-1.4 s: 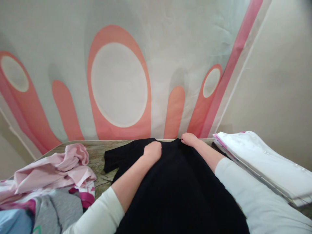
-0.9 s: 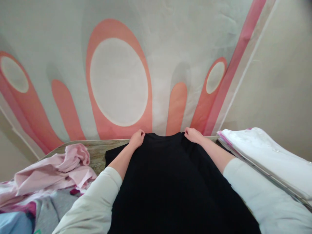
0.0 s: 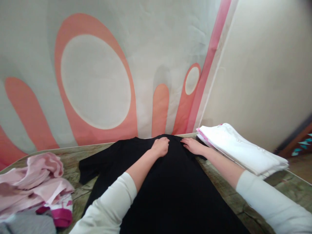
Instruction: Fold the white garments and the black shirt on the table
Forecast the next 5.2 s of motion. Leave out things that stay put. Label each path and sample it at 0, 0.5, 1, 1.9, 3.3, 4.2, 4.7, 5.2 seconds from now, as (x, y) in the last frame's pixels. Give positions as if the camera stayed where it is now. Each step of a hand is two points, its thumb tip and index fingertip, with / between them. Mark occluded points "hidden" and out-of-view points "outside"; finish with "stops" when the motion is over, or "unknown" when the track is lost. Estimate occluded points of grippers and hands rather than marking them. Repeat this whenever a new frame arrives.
black T-shirt: (158, 187) (153, 189) (154, 186) (153, 187) (150, 190) (149, 188) (151, 190) (157, 193)
left hand: (167, 144)/(168, 142) (184, 150)/(181, 142) (184, 149)/(181, 142) (184, 150)/(183, 144) (193, 149)/(189, 147) (195, 141)/(193, 146) (197, 160)/(192, 149) (190, 156)/(189, 148)
right hand: (185, 145)/(181, 143) (201, 153)/(200, 150) (204, 151)/(197, 149) (191, 141)/(189, 138) (223, 208)/(214, 193) unknown

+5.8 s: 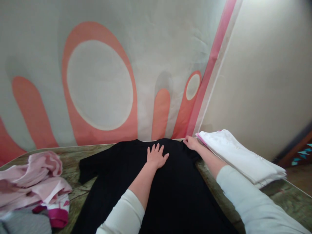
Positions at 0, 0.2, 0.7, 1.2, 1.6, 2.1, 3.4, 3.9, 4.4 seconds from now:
black T-shirt: (154, 189) (154, 187) (152, 189) (151, 188) (151, 187) (152, 202) stops
pile of pink, blue and grey clothes: (33, 196) (33, 196) (33, 196) (33, 196) (33, 196) (33, 196) outside outside outside
left hand: (168, 154)/(163, 146) (168, 154)/(163, 146) (166, 153)/(160, 145) (191, 168)/(188, 159) (196, 177)/(192, 165) (148, 157)/(144, 150) (17, 210)/(11, 203) unknown
right hand: (185, 141)/(186, 142) (187, 140)/(188, 140) (195, 156)/(189, 153) (202, 158)/(199, 154) (208, 157)/(202, 155) (197, 164)/(189, 157) (178, 175)/(176, 162) (179, 175)/(176, 162) (181, 175)/(178, 163)

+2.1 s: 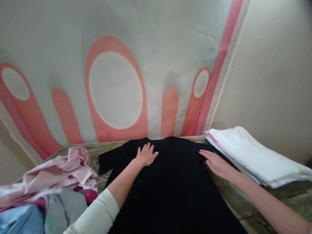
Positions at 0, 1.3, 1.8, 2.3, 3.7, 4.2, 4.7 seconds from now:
pile of pink, blue and grey clothes: (54, 194) outside outside outside hidden outside outside
left hand: (158, 152)/(154, 146) (66, 186)/(61, 181) unknown
right hand: (206, 159)/(198, 153) (187, 169)/(185, 157) (188, 169)/(185, 157) (190, 170)/(187, 158) (187, 167)/(184, 156) (194, 158)/(191, 148) (210, 159)/(207, 159)

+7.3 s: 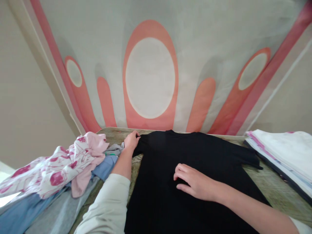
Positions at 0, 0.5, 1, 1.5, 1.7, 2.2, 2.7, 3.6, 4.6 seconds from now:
left hand: (140, 137)/(139, 136) (140, 136)/(138, 136) (141, 135)/(139, 134) (142, 136)/(141, 135) (141, 135)/(140, 135) (155, 136)/(156, 134) stops
right hand: (179, 188)/(175, 183) (244, 202)/(246, 205) (248, 173)/(246, 176) (245, 167)/(243, 170) (222, 143)/(222, 145) (212, 135)/(211, 136) (211, 136)/(211, 137) (215, 136)/(216, 138) (232, 144)/(234, 144)

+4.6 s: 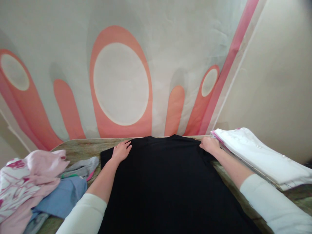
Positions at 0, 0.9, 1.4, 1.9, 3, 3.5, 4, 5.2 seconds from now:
black T-shirt: (168, 185) (167, 186) (167, 186) (165, 184) (165, 185) (165, 187) (169, 198) (180, 208)
left hand: (131, 145)/(131, 142) (130, 145)/(131, 142) (131, 145)/(131, 142) (130, 145)/(130, 142) (130, 144)/(130, 141) (131, 144)/(132, 141) (152, 156)/(150, 148) (188, 168)/(184, 156)
right hand: (202, 144)/(203, 145) (207, 142)/(207, 143) (211, 150)/(215, 152) (219, 152)/(220, 155) (219, 159)/(216, 158) (223, 159)/(216, 154) (214, 185)/(210, 181) outside

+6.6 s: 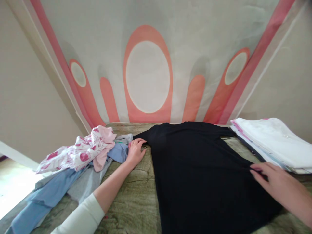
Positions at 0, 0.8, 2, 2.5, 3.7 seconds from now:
left hand: (145, 149)/(147, 142) (142, 139)/(148, 137) (168, 185)/(173, 181) (159, 182)/(162, 184) (144, 140)/(146, 139)
right hand: (251, 174)/(251, 171) (170, 210)/(166, 214) (183, 189)/(186, 192) (187, 199)/(190, 200) (174, 148)/(173, 149)

